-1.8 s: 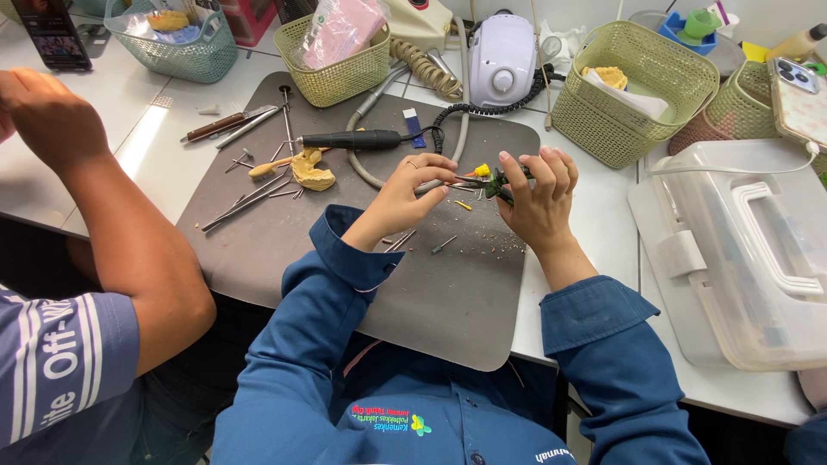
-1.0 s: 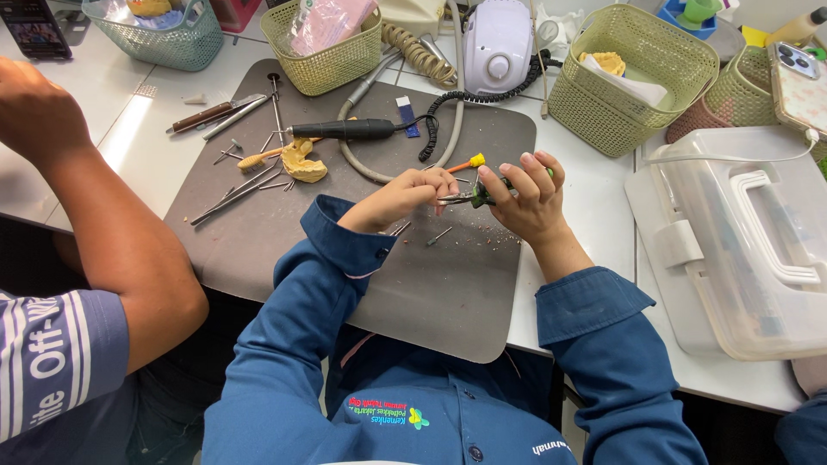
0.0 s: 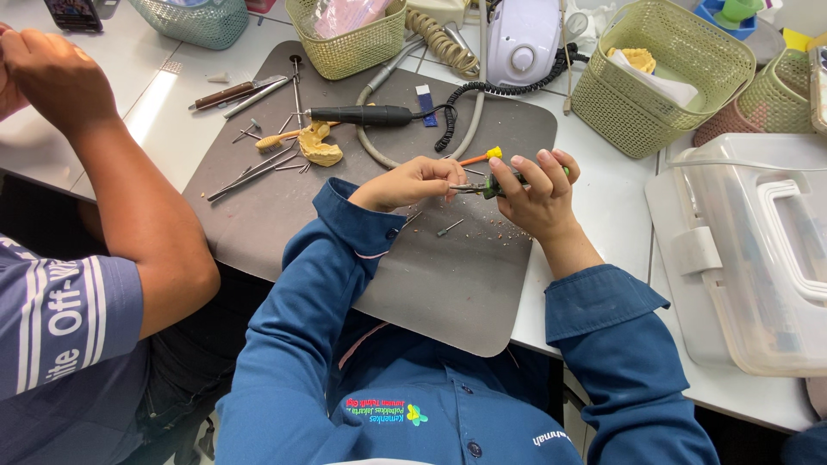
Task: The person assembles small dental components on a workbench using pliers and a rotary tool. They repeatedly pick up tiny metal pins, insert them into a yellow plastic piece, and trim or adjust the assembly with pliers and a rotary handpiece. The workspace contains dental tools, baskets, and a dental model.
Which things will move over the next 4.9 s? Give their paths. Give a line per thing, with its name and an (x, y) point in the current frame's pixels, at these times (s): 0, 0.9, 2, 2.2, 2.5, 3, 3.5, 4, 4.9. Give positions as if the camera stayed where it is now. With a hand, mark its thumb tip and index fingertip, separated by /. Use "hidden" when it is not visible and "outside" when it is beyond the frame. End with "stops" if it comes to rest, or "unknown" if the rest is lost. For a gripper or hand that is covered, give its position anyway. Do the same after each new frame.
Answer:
green and black pliers: (492, 186) outside outside outside outside outside outside outside outside
left hand: (473, 191)/(470, 202) outside/(346, 431) outside outside outside outside outside outside outside
right hand: (481, 161)/(471, 147) (467, 460)/outside outside outside outside (27, 450)/outside outside outside outside

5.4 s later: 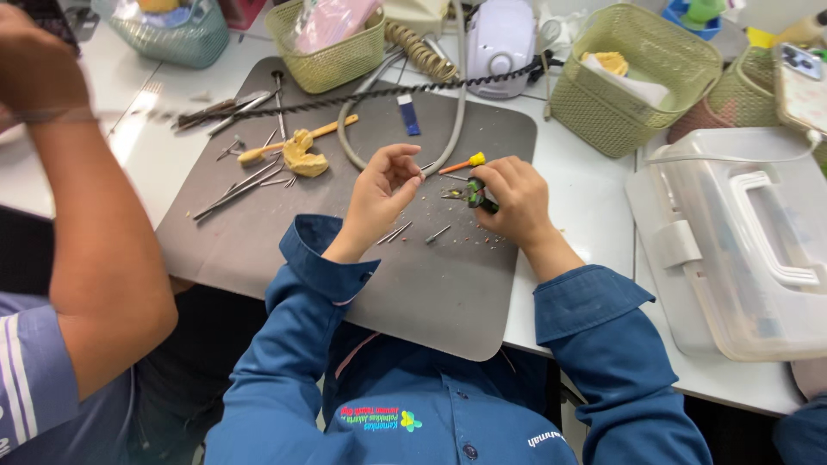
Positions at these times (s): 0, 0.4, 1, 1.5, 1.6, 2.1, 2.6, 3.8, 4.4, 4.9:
green and black pliers: (476, 194) (496, 175) (509, 187) (505, 185) (504, 185) (503, 183) (491, 185) (496, 179) (477, 186) (489, 178)
left hand: (418, 180)/(416, 147) (455, 147)/(446, 117) (468, 171)/(467, 151) (476, 175)/(472, 150) (477, 176)/(474, 151) (480, 179)/(480, 173) (463, 176)/(459, 179) (447, 161)/(436, 195) (445, 159)/(434, 191) (453, 163)/(461, 177)
right hand: (477, 195)/(473, 172) (495, 177)/(499, 156) (508, 190)/(515, 172) (505, 188)/(510, 173) (504, 189)/(511, 174) (499, 186)/(510, 180) (494, 184)/(504, 178) (497, 183)/(502, 162) (482, 189)/(480, 168) (492, 180)/(490, 165)

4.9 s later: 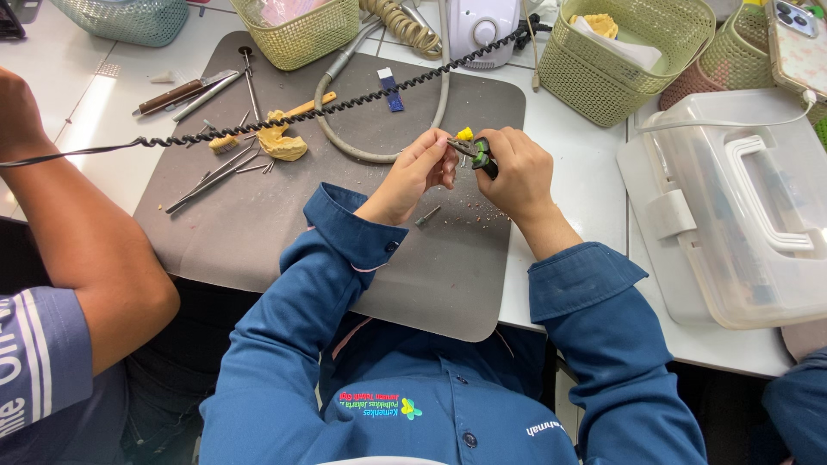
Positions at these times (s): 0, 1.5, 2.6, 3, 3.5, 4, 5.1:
green and black pliers: (481, 154) (541, 154) (703, 173) (703, 170) (700, 173) (705, 163) (732, 168)
silver craft knife: (207, 96) (207, 96) (207, 96) (207, 96) (207, 96) (469, 103) (460, 104)
left hand: (441, 139)/(450, 154) (430, 122)/(428, 121) (328, 65)/(339, 58) outside outside (438, 25)/(418, 43) (402, 21)/(399, 28)
right hand: (484, 156)/(482, 139) (527, 161)/(559, 120) (750, 142)/(774, 114) (754, 139)/(774, 112) (752, 146)/(769, 119) (757, 132)/(779, 106) (796, 134)/(815, 107)

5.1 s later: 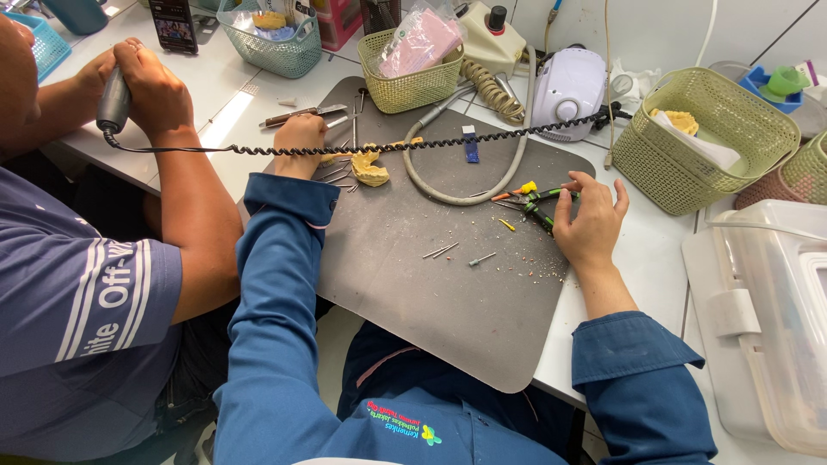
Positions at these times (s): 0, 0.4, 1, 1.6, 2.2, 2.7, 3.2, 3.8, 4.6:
silver craft knife: (336, 123) (310, 144) (323, 167) (415, 214) (554, 208) (541, 229) (538, 238) (533, 241) (531, 237)
left hand: (271, 67)/(272, 71) (300, 144)/(302, 139) (329, 195)/(324, 193) (380, 202)/(374, 206) (524, 214)/(523, 205) (502, 213)/(503, 201) (522, 229)/(520, 221) (520, 233)/(519, 227) (515, 224)/(517, 218)
right hand: (563, 185)/(570, 167) (567, 187)/(572, 169) (540, 189)/(539, 182) (481, 239)/(478, 230) (565, 220)/(564, 201) (554, 241)/(554, 225) (547, 244)/(544, 221) (541, 246)/(533, 220) (534, 237)/(527, 214)

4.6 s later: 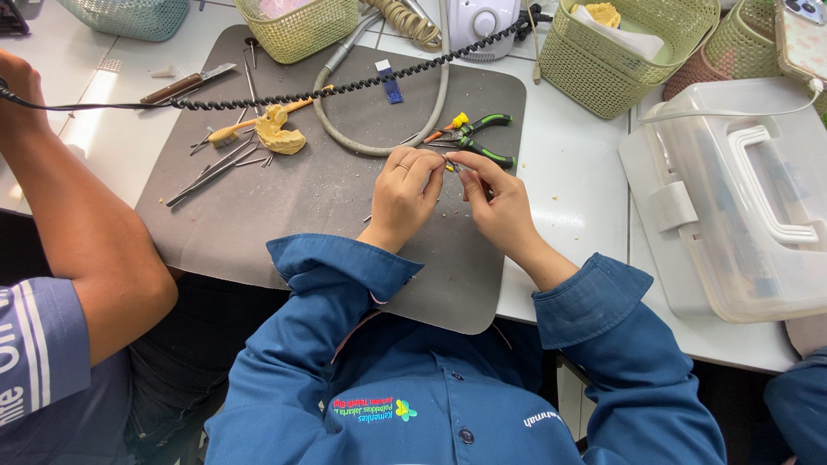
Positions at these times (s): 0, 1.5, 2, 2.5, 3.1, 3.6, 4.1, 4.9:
silver craft knife: (463, 174) (510, 156) (504, 173) (502, 171) (511, 167) (516, 167) (516, 168) (517, 175)
left hand: (440, 167)/(439, 161) (484, 144)/(474, 144) (477, 159)/(469, 160) (476, 158)/(471, 159) (483, 156)/(478, 157) (488, 156)/(482, 156) (490, 157)/(485, 159) (494, 160)/(490, 163)
right hand: (459, 176)/(449, 155) (513, 170)/(505, 148) (513, 185)/(507, 169) (515, 184)/(508, 174) (524, 183)/(518, 171) (529, 181)/(522, 170) (528, 185)/(524, 175) (528, 194)/(528, 187)

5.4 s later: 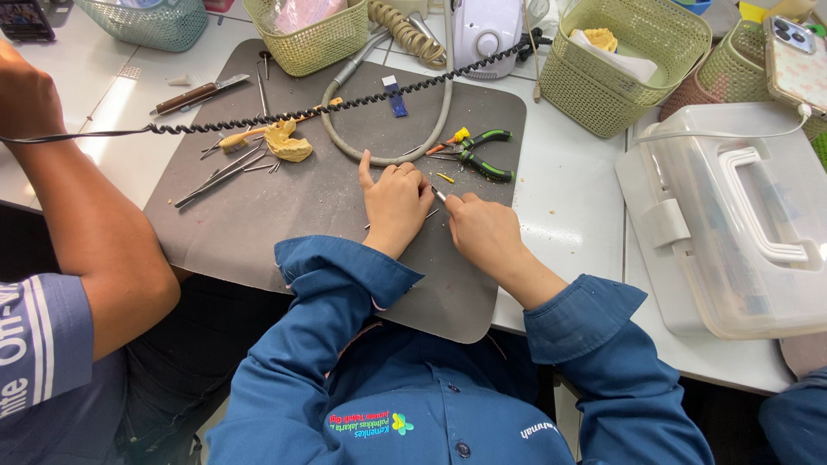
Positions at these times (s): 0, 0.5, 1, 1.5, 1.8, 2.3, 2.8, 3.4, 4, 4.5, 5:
silver craft knife: (442, 198) (456, 190) (475, 162) (477, 144) (475, 142) (475, 138) (462, 145) (478, 130) (457, 145) (461, 177) (453, 179)
tiny pale dental piece: hidden hidden (459, 175) (461, 174) (463, 172) (463, 171) (444, 157) (458, 161) hidden hidden hidden
left hand: (425, 184)/(423, 191) (432, 179)/(430, 179) (455, 177)/(453, 172) (457, 172)/(453, 170) (458, 170)/(455, 168) (459, 170)/(461, 172) (443, 158)/(442, 177) (451, 166)/(446, 158) (435, 161)/(432, 155) (433, 170)/(424, 165) (435, 172)/(428, 166)
right hand: (451, 216)/(456, 213) (466, 200)/(460, 189) (458, 183)/(462, 174) (465, 176)/(467, 174) (468, 171)/(467, 173) (469, 171)/(468, 172) (463, 174)/(459, 172) (468, 163)/(471, 155) (473, 174)/(455, 150) (469, 190)/(462, 173) (467, 197)/(459, 183)

